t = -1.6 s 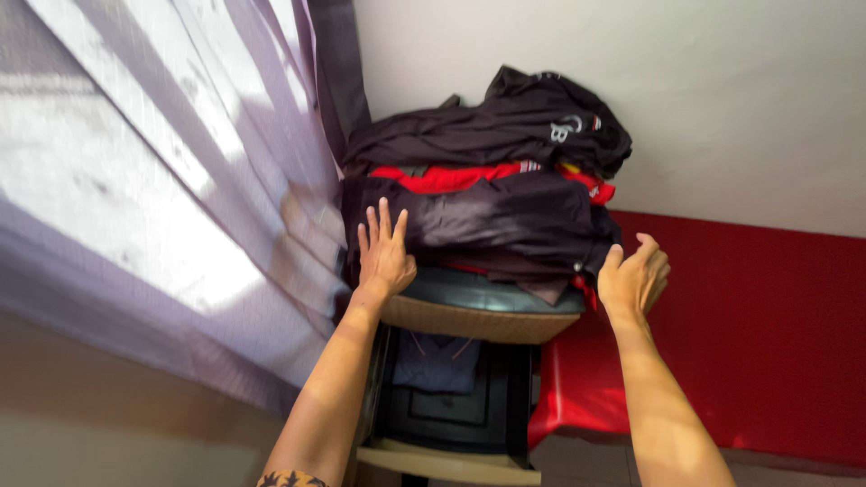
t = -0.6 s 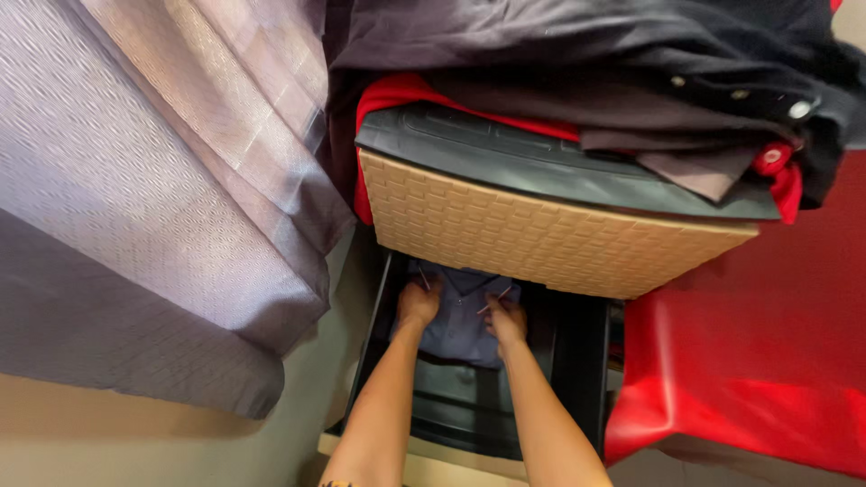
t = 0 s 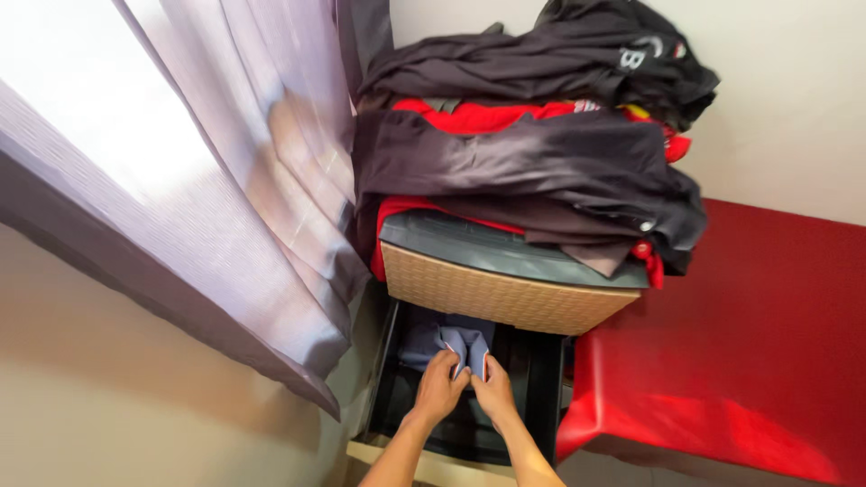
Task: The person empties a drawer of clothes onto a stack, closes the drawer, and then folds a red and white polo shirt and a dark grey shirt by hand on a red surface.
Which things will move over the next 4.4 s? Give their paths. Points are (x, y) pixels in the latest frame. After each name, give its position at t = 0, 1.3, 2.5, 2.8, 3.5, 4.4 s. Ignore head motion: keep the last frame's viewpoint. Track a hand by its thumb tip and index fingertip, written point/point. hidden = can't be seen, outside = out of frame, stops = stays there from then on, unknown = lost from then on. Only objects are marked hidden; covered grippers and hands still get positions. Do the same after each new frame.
light blue polo shirt: (453, 349) (821, 99) (576, 118) (545, 116) stops
purple-grey patterned polo shirt: hidden hidden (461, 377) (461, 377) (461, 377) (447, 353)
left hand: (467, 370)/(459, 361) (449, 211)/(454, 186) (431, 147)/(440, 125) (445, 249)/(454, 228) (418, 341)/(412, 331) (438, 299)/(437, 298)
right hand: (469, 370)/(471, 353) outside (751, 203)/(777, 197) (699, 244)/(709, 234) (474, 347)/(486, 332) (470, 309)/(473, 308)

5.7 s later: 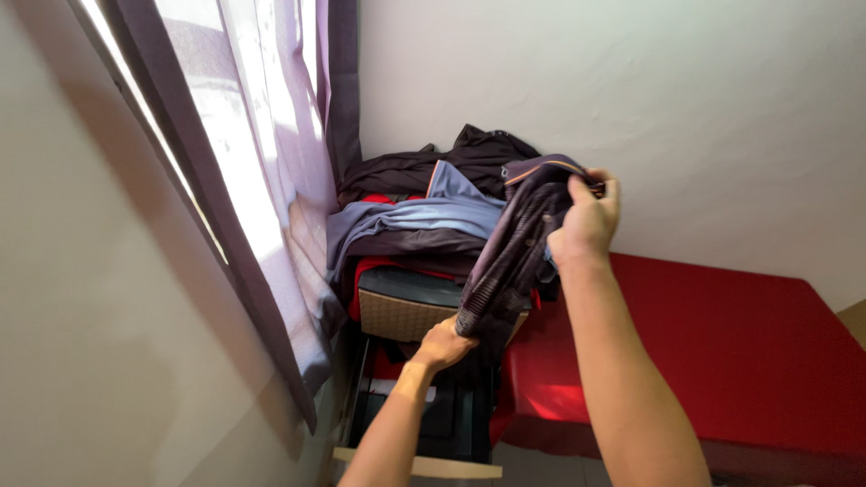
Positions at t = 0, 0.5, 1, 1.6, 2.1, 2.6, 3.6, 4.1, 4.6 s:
purple-grey patterned polo shirt: (511, 250) (498, 186) (477, 209) (472, 214) stops
red and white polo shirt: (392, 376) (392, 376) (392, 376) (392, 376) (392, 376) (437, 346) (447, 365) (493, 286) (517, 223)
left hand: (476, 334)/(458, 286) (423, 201)/(423, 180) (415, 218)/(420, 200) (415, 241)/(418, 231) (415, 344)/(414, 343) (423, 322)/(408, 314) (454, 336)/(460, 312) (499, 361)/(465, 298) (418, 239)/(411, 228)
right hand: (576, 179)/(587, 175) (677, 173)/(689, 168) (585, 245)/(588, 234) (569, 254)/(571, 246) (466, 342)/(461, 346) (451, 328)/(455, 334) (455, 314)/(455, 308) (530, 219)/(522, 214) (680, 164)/(675, 160)

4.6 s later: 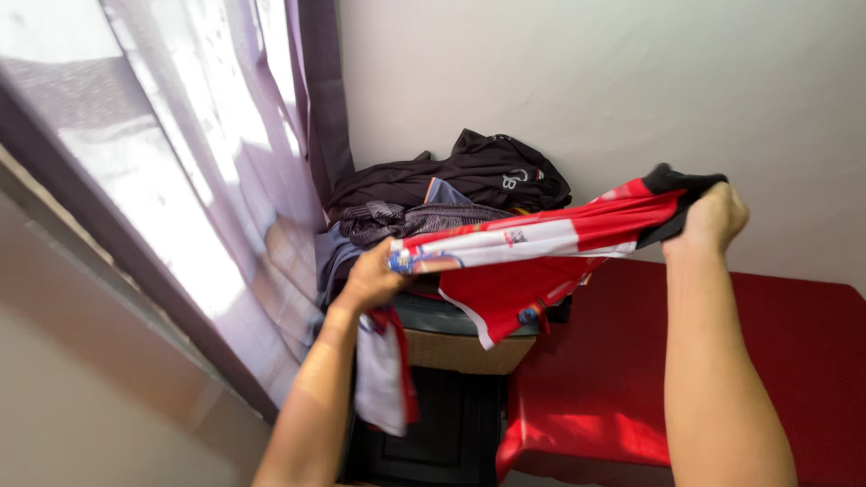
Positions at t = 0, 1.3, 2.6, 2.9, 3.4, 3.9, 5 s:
red and white polo shirt: (521, 254) (472, 233) stops
black plastic drawer with beige front: (433, 430) (433, 430) (433, 433) (437, 422) (446, 405) (455, 359) (439, 376)
left hand: (411, 270)/(404, 258) (391, 322)/(378, 296) (389, 482)/(399, 455) (393, 459)/(405, 430) (427, 429)/(366, 410) (435, 350)/(387, 337) (406, 322)/(389, 310)
right hand: (710, 185)/(704, 181) (549, 320)/(554, 296) outside/(455, 462) (457, 462)/(460, 437) (448, 434)/(498, 433) (459, 350)/(504, 350) (479, 339)/(479, 332)

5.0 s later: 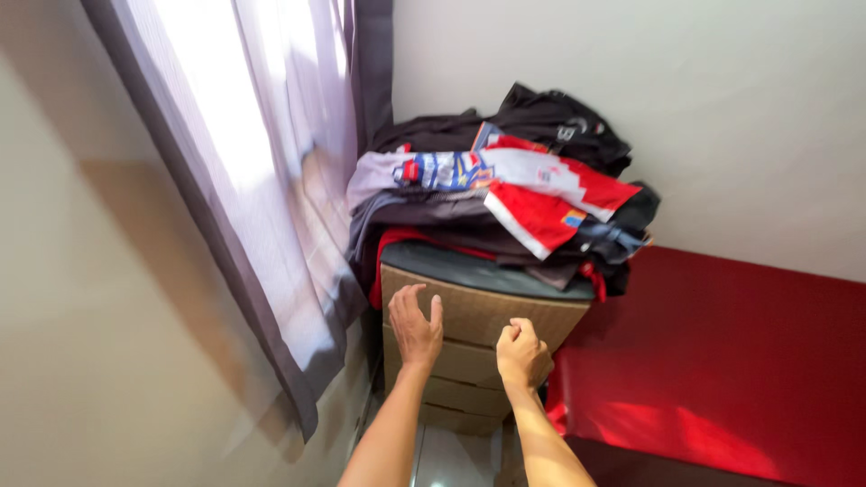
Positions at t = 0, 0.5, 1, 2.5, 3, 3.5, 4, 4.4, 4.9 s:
red and white polo shirt: (521, 183) (512, 187) (524, 203) outside (831, 355) (855, 348) (861, 357) (853, 354) (820, 356)
left hand: (437, 297)/(420, 283) (463, 185)/(453, 166) (475, 186)/(467, 167) outside (825, 369)/(839, 345) (857, 301)/(855, 305) outside outside (821, 320)/(825, 348)
right hand: (515, 325)/(514, 318) (573, 215)/(586, 200) (575, 225)/(581, 208) outside outside outside (862, 344)/(849, 326) outside/(852, 346) (861, 362)/(849, 329)

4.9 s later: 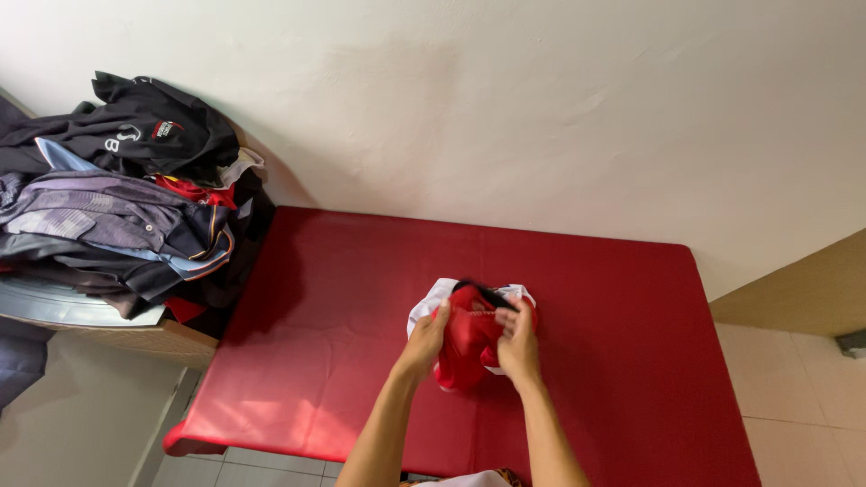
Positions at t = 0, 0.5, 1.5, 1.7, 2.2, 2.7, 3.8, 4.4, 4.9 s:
red and white polo shirt: (470, 331) (466, 324) (468, 325) (478, 323) (469, 298) (464, 209) (455, 260) (449, 253) (447, 257)
left hand: (448, 302)/(462, 327) (469, 331)/(468, 306) (470, 322)/(445, 276) (465, 287)/(465, 283) (430, 265)/(418, 236) (348, 104)/(359, 91) (272, 182)/(307, 165) (301, 178)/(312, 161) (286, 205)/(310, 185)
right hand: (506, 336)/(508, 298) (486, 331)/(483, 322) (494, 306)/(498, 308) (485, 301)/(496, 300) (552, 270)/(559, 258) (605, 177)/(613, 173) (638, 240)/(633, 220) (624, 266)/(635, 238) (638, 263)/(623, 246)

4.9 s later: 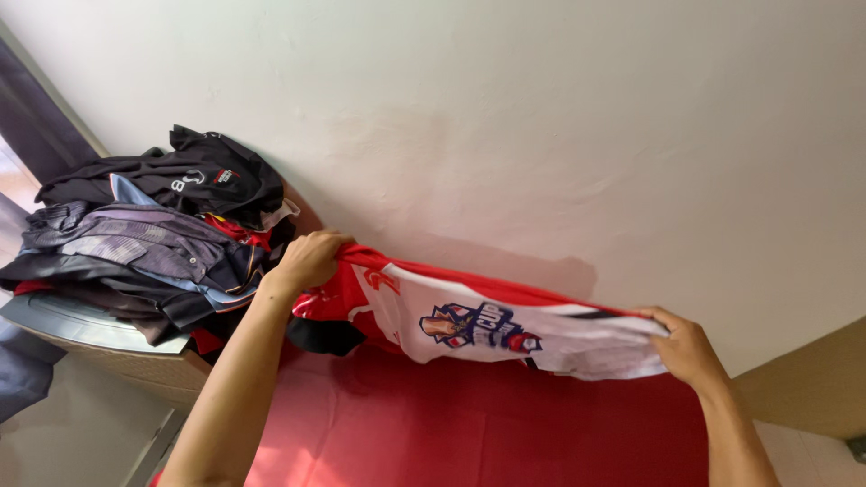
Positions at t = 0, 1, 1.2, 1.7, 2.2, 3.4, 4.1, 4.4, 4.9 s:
red and white polo shirt: (467, 318) (485, 217) (475, 210) (453, 327) (451, 377) (455, 389) (455, 400) stops
left hand: (330, 260)/(352, 245) (368, 139)/(374, 131) (365, 139)/(370, 131) (333, 342)/(338, 328) (316, 469)/(342, 435) (301, 454)/(295, 473) (297, 473)/(286, 472) (300, 461)/(279, 457) (339, 344)/(332, 345)
right hand: (646, 337)/(630, 320) (652, 217)/(659, 212) (655, 225)/(662, 225) (592, 393)/(583, 382) outside outside outside outside (599, 430)/(618, 435)

